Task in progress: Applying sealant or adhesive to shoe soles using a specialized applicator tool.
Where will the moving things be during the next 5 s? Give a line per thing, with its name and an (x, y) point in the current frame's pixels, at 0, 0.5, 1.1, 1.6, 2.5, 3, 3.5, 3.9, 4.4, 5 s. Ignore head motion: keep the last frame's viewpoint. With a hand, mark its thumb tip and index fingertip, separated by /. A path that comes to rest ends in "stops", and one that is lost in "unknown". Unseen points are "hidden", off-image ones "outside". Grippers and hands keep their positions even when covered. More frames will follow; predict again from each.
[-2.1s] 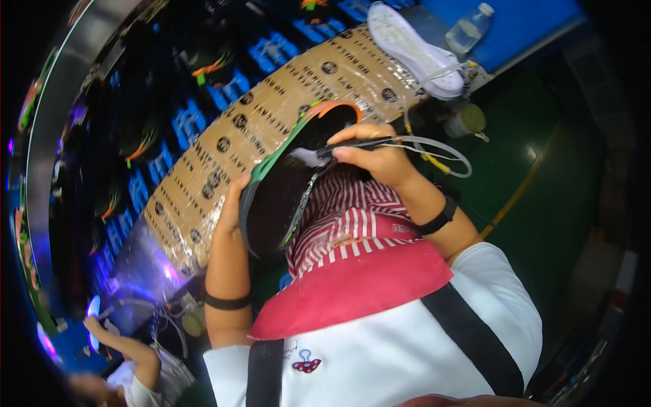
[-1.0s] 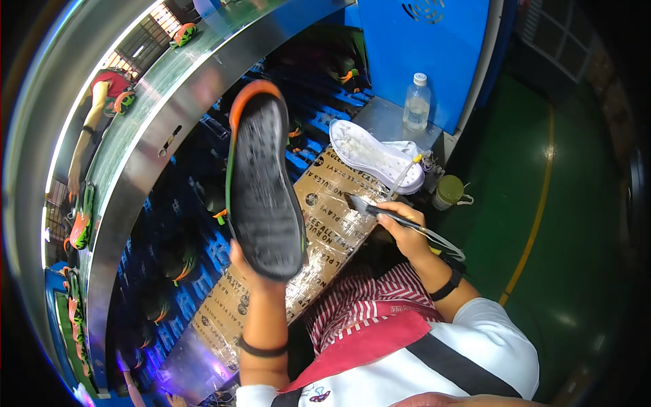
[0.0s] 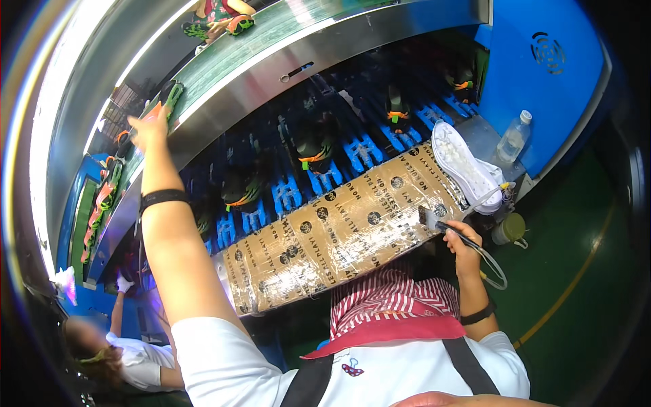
glue brush applicator with tube: (448, 228) (448, 226) (430, 233) (430, 238) (369, 257) (362, 280) (359, 294) (357, 303) (364, 293) (365, 305)
black sole with green-orange rim: (163, 106) (157, 124) (331, 225) (345, 228) (357, 250) (348, 237) (327, 231) (316, 233) (301, 235) (311, 224)
left hand: (164, 108)/(131, 120) (162, 186)/(159, 179) (305, 254)/(323, 244) (335, 254)/(365, 241) (347, 270)/(374, 259) (339, 265)/(365, 256) (321, 256)/(360, 244) (315, 259)/(349, 241) (300, 256)/(334, 240) (296, 261)/(346, 244)
right hand: (447, 231)/(447, 223) (446, 229)/(446, 219) (433, 236)/(430, 226) (429, 242)/(427, 232) (371, 259)/(368, 248) (362, 279)/(358, 268) (358, 300)/(354, 287) (353, 307)/(350, 296) (360, 304)/(354, 290) (361, 317)/(352, 304)

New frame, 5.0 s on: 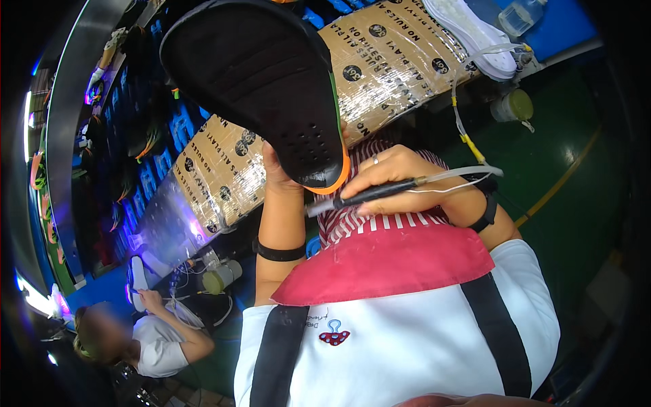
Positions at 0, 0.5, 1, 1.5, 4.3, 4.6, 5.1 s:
glue brush applicator with tube: (366, 194) (366, 175) (364, 186) (377, 194) (337, 153) (338, 164) (350, 171)
black sole with green-orange rim: (270, 90) (313, 88) (387, 109) (382, 125) (322, 112) (308, 104) (285, 100)
left hand: (256, 144)/(323, 109) (274, 134)/(315, 111) (321, 123)/(344, 120) (334, 131)/(347, 134) (295, 156)/(331, 125) (281, 154)/(340, 118) (263, 150)/(308, 95)
right hand: (363, 212)/(347, 194) (365, 190)/(354, 172) (366, 197)/(354, 186) (380, 206)/(367, 197) (328, 156)/(325, 134) (330, 169)/(324, 147) (341, 183)/(334, 163)

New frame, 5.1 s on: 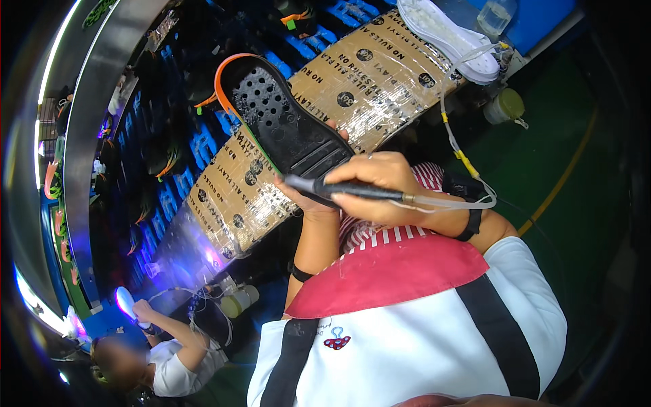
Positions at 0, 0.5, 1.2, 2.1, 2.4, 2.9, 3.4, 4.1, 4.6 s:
glue brush applicator with tube: (346, 189) (344, 203) (359, 214) (373, 215) (377, 215) (368, 211) (380, 140) (421, 101) (457, 88)
black sole with green-orange rim: (285, 130) (272, 130) (276, 124) (349, 142) (354, 151) (346, 158) (332, 160) (326, 123) outside
left hand: (269, 177)/(306, 124) (253, 180)/(289, 124) (239, 176)/(289, 120) (298, 142)/(326, 135) (313, 137)/(335, 143) (312, 140)/(331, 152) (297, 154)/(323, 147) (282, 155)/(325, 129) outside
right hand: (339, 201)/(331, 184) (344, 216)/(332, 197) (360, 225)/(346, 210) (375, 229)/(358, 217) (375, 225)/(361, 215) (373, 218)/(359, 214) (373, 151)/(369, 139) (411, 106)/(412, 90) (452, 93)/(451, 82)

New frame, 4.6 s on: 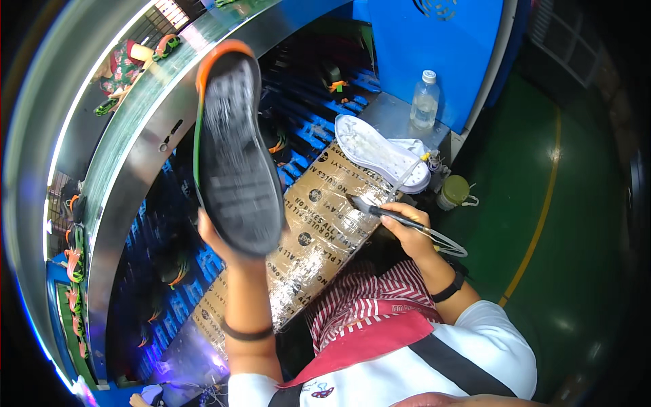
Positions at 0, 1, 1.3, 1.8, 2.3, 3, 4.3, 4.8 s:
glue brush applicator with tube: (387, 213) (368, 224) (354, 233) (372, 214) (315, 252) (305, 280) (296, 315) (303, 334)
black sole with green-orange rim: (76, 254) (72, 249) (71, 250) (216, 261) (264, 274) (286, 275) (279, 269) (258, 273)
left hand: (194, 202)/(233, 164) (80, 230)/(59, 251) (78, 261)/(75, 271) (224, 326)/(219, 327) (255, 306)/(266, 291) (279, 300)/(303, 282) (281, 304)/(301, 287) (264, 307)/(289, 278)
right hand: (383, 220)/(381, 208) (374, 226)/(372, 216) (356, 238)/(354, 228) (375, 217)/(372, 206) (321, 253)/(313, 243) (302, 286)/(297, 276) (300, 318)/(290, 310) (304, 338)/(294, 330)

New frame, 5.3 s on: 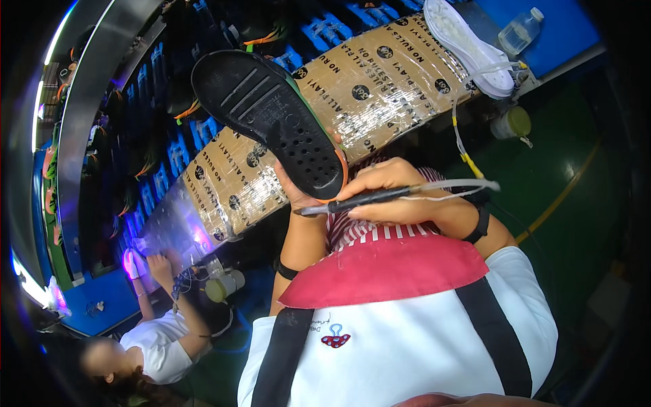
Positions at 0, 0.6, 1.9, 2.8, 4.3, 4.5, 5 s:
glue brush applicator with tube: (358, 200) (363, 208) (367, 199) (399, 111) (345, 127) (350, 135) (347, 137)
black sole with green-orange rim: (270, 120) (282, 110) (381, 146) (310, 142) hidden hidden (322, 136)
left hand: (272, 159)/(313, 124) (267, 155)/(309, 128) (338, 149)/(352, 150) (266, 168)/(300, 140) unknown
right hand: (355, 213)/(343, 195) (360, 224)/(344, 207) (372, 211)/(359, 201) (407, 118)/(394, 101) (339, 131)/(340, 115) (342, 148)/(339, 130) (342, 146)/(340, 126)

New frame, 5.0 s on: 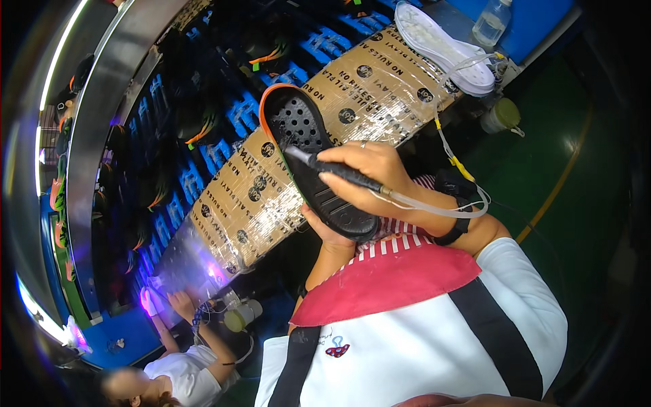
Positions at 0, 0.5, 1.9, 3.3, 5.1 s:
glue brush applicator with tube: (334, 169) (319, 165) (336, 204) (357, 222) (360, 190)
black sole with green-orange rim: (315, 165) (329, 164) (269, 152) (298, 142) (334, 177)
left hand: (298, 205)/(324, 174) (307, 200)/(331, 169) (265, 199)/(296, 148) (248, 184)/(277, 152) (289, 169)/(309, 165)
right hand: (330, 178)/(325, 160) (317, 166)/(316, 150) (334, 217)/(322, 194) (362, 239)/(344, 224) (362, 200)/(353, 190)

